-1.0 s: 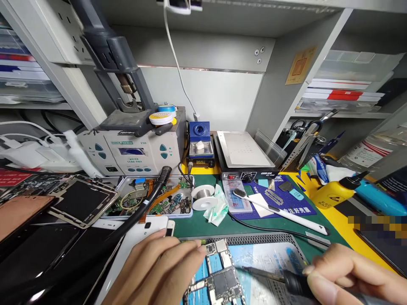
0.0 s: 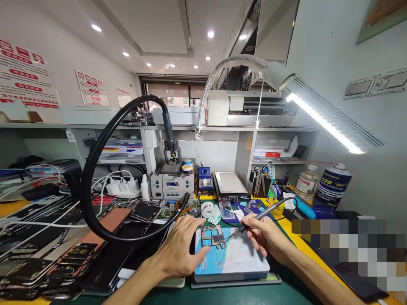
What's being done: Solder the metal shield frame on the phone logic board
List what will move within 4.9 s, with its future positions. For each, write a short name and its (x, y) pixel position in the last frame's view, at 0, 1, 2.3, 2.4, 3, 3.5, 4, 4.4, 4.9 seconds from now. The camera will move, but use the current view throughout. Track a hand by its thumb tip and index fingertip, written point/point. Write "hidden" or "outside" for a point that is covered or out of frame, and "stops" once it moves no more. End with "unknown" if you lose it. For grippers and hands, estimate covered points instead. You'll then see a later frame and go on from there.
gray soldering iron: (259, 217) (240, 204) (248, 210) (246, 211) (246, 207) (251, 206) (244, 209) stops
right hand: (241, 218)/(238, 221) (229, 207)/(228, 217) (235, 215)/(237, 222) (234, 215)/(237, 221) (234, 209)/(240, 219) (235, 212)/(241, 220) (228, 211)/(236, 222) (230, 209)/(237, 223) (232, 205)/(234, 213)

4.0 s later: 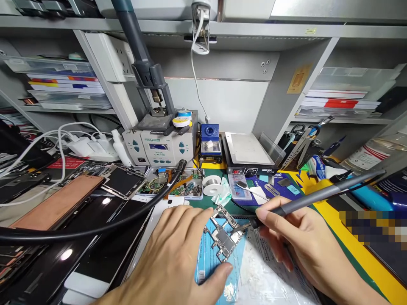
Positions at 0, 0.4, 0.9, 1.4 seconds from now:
left hand: (217, 256)/(216, 215) (213, 249)/(217, 214) (218, 252)/(225, 215) (206, 253)/(217, 212)
right hand: (254, 208)/(263, 224) (258, 204)/(265, 223) (266, 201)/(260, 206) (265, 207)/(271, 228)

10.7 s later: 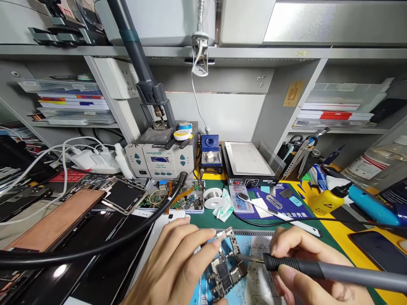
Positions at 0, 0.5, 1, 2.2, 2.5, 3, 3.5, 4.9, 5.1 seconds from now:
phone logic board: (225, 265) (220, 259) (218, 251) stops
gray soldering iron: hidden hidden (308, 242) (323, 234) (317, 239) (310, 238) stops
left hand: (216, 283)/(218, 244) (210, 278)/(213, 240) (205, 270)/(208, 229) (205, 268)/(209, 234) (205, 267)/(211, 235) (202, 271)/(211, 235) stops

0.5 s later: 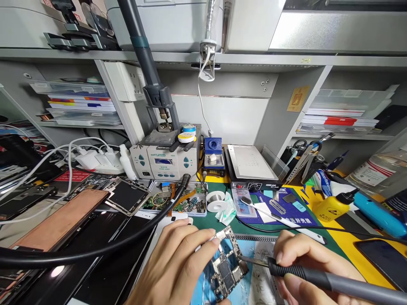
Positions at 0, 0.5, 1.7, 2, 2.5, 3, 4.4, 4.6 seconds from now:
phone logic board: (225, 264) (222, 256) (221, 258) stops
gray soldering iron: hidden (314, 249) (330, 241) (324, 246) (316, 245) stops
left hand: (214, 283)/(218, 244) (209, 274)/(212, 233) (208, 272)/(213, 238) (209, 272)/(215, 239) (206, 276)/(215, 239) stops

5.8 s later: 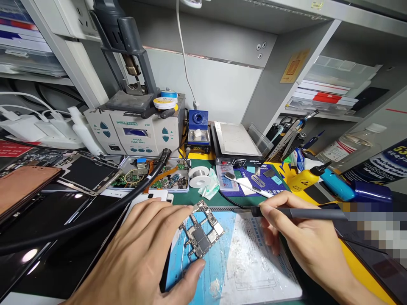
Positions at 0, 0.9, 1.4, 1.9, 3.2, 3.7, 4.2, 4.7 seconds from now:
gray soldering iron: (298, 213) (301, 205) (300, 211) (299, 209) (301, 209) (300, 213) (302, 201) (297, 199)
right hand: (261, 201)/(267, 220) (267, 196)/(268, 206) (261, 204)/(263, 211) (261, 204)/(263, 212) (261, 203)/(265, 214) (260, 206)/(265, 215) (264, 196)/(263, 203) (260, 195)/(267, 210)

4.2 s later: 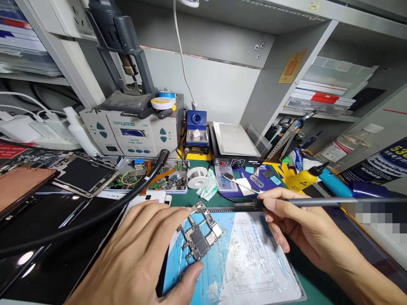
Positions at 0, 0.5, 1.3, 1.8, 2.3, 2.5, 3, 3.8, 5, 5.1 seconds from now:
gray soldering iron: (301, 202) (296, 200) (297, 204) (299, 205) (299, 205) (300, 206) (301, 207) (303, 211) (303, 226) (303, 224)
left hand: (184, 251)/(193, 216) (182, 253)/(192, 218) (183, 252)/(192, 216) (183, 252)/(192, 216) (200, 247)/(201, 211) (201, 246)/(202, 211) (201, 249)/(202, 214) (186, 252)/(193, 215) (184, 252)/(192, 217) (183, 251)/(190, 216)
right hand: (263, 197)/(262, 204) (259, 196)/(266, 211) (257, 195)/(263, 219) (259, 193)/(270, 219) (258, 194)/(270, 217) (259, 194)/(272, 217) (260, 195)/(271, 219) (263, 196)/(274, 221) (261, 205)/(276, 236) (261, 203)/(276, 235)

